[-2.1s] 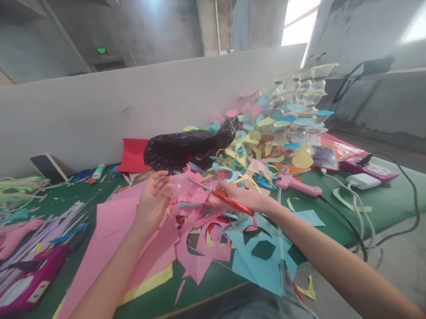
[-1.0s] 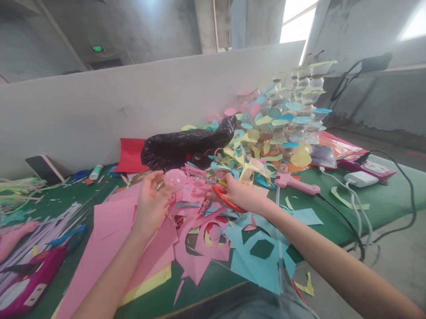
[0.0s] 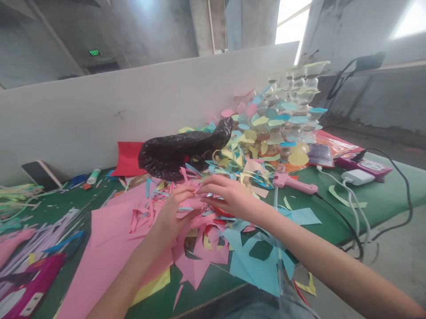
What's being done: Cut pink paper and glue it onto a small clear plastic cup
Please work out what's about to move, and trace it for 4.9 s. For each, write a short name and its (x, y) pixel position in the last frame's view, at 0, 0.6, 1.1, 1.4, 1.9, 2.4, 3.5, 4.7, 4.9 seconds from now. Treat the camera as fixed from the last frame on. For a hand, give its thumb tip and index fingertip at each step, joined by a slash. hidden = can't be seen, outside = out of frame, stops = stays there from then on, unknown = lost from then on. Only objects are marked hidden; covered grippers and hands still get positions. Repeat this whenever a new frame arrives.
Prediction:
small clear plastic cup with pink paper lid: (191, 198) (192, 200) (192, 201) (192, 201) (193, 201) (196, 197) (200, 191) (193, 210) (194, 207)
left hand: (197, 209)/(196, 194) (198, 211)/(195, 193) (199, 209)/(193, 193) (200, 210)/(194, 196) (199, 209)/(194, 197) (197, 205)/(191, 191) (196, 197)/(194, 189) (193, 225)/(193, 198) (196, 215)/(196, 201)
right hand: (202, 199)/(196, 196) (200, 202)/(195, 199) (201, 199)/(197, 201) (200, 198)/(195, 197) (201, 195)/(197, 198) (202, 192)/(196, 185) (197, 204)/(195, 190) (198, 219)/(191, 203) (195, 217)/(192, 202)

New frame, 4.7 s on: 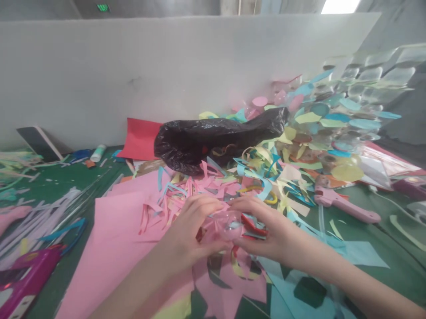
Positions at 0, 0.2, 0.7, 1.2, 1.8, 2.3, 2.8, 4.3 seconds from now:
small clear plastic cup with pink paper lid: (228, 225) (228, 221) (234, 231) (236, 239) stops
pink hot glue gun: (342, 203) (342, 203) (342, 203) (342, 203) (364, 195) (338, 224) (293, 234) (297, 237)
left hand: (229, 245)/(227, 208) (233, 234)/(228, 210) (235, 241)/(232, 220) (239, 248)/(235, 228) (237, 245)/(235, 229) (239, 249)/(233, 232) stops
right hand: (235, 239)/(226, 215) (233, 236)/(225, 212) (242, 216)/(238, 203) (360, 210)/(353, 199) (357, 205)/(352, 194) (325, 239)/(311, 248) (281, 248)/(317, 279) (288, 249)/(326, 288)

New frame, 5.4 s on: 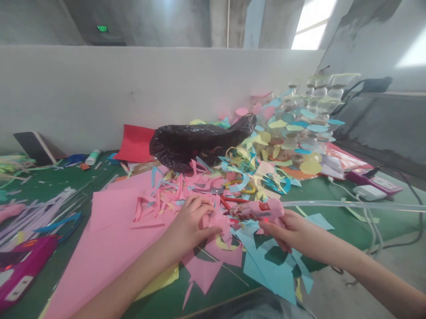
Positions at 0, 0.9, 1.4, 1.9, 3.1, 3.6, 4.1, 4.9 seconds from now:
pink hot glue gun: (264, 212) (259, 214) (262, 214) (255, 211) (284, 195) (313, 179) (293, 183) (310, 191)
left hand: (222, 230)/(215, 217) (223, 230)/(215, 217) (223, 230)/(216, 217) (223, 231)/(215, 217) (221, 231)/(217, 217) (196, 194)/(200, 182) (202, 147)/(206, 148) (194, 143)/(196, 144)
right hand: (255, 220)/(283, 247) (253, 223)/(279, 243) (256, 223)/(279, 244) (248, 220)/(276, 240) (272, 205)/(276, 228) (313, 186)/(314, 183) (306, 182)/(302, 184) (272, 200)/(269, 204)

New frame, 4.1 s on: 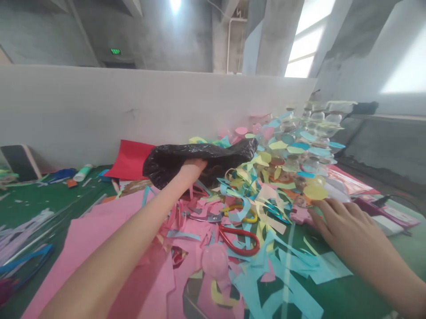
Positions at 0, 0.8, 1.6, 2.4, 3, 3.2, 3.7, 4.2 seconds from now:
pink hot glue gun: (303, 215) (321, 228) stops
small clear plastic cup: hidden (199, 165) (220, 246) (219, 247) (218, 247) (219, 247) (218, 249) (213, 242)
left hand: (201, 167)/(206, 167) (194, 164)/(196, 164) (215, 235)/(219, 225) (216, 240)/(218, 230) (216, 238)/(217, 230) (216, 239)/(216, 229) (218, 240)/(217, 231) (206, 223)/(209, 218)
right hand: (317, 215)/(312, 215) (282, 243)/(279, 248) (224, 233)/(226, 238) (226, 244)/(227, 243) (223, 240)/(227, 242) (223, 235)/(226, 241) stops

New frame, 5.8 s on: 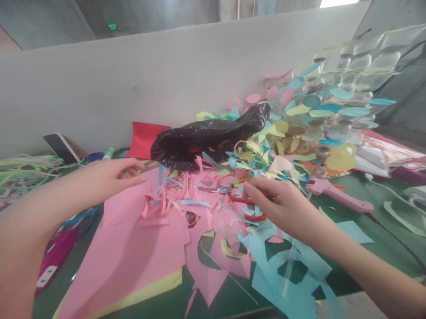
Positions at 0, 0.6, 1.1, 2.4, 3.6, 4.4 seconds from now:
piece of pink paper: (145, 181) (138, 172) (204, 178) (211, 169) (212, 176) (214, 172)
left hand: (142, 175)/(140, 169) (128, 159)/(130, 161) (203, 164)/(207, 165) (205, 171)/(210, 169) (206, 169)/(207, 174) (209, 173)/(212, 179)
right hand: (246, 187)/(255, 205) (237, 174)/(236, 186) (215, 170)/(211, 176) (218, 168)/(227, 183) (224, 178)/(214, 174) (219, 171)/(227, 178)

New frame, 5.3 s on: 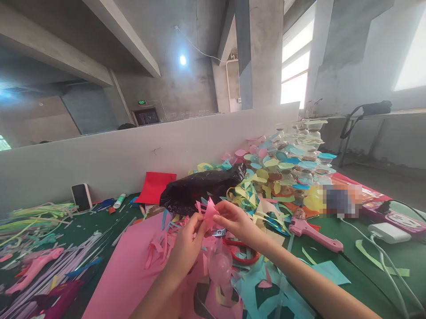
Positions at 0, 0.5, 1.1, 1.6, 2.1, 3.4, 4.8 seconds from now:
piece of pink paper: (210, 216) (215, 219) (215, 220) (216, 222) (212, 214) stops
right hand: (212, 216)/(214, 218) (214, 212)/(215, 212) (216, 213)/(219, 217) (219, 206)/(223, 217) (212, 215)/(217, 225) (216, 218)/(217, 224) (216, 217)/(221, 225)

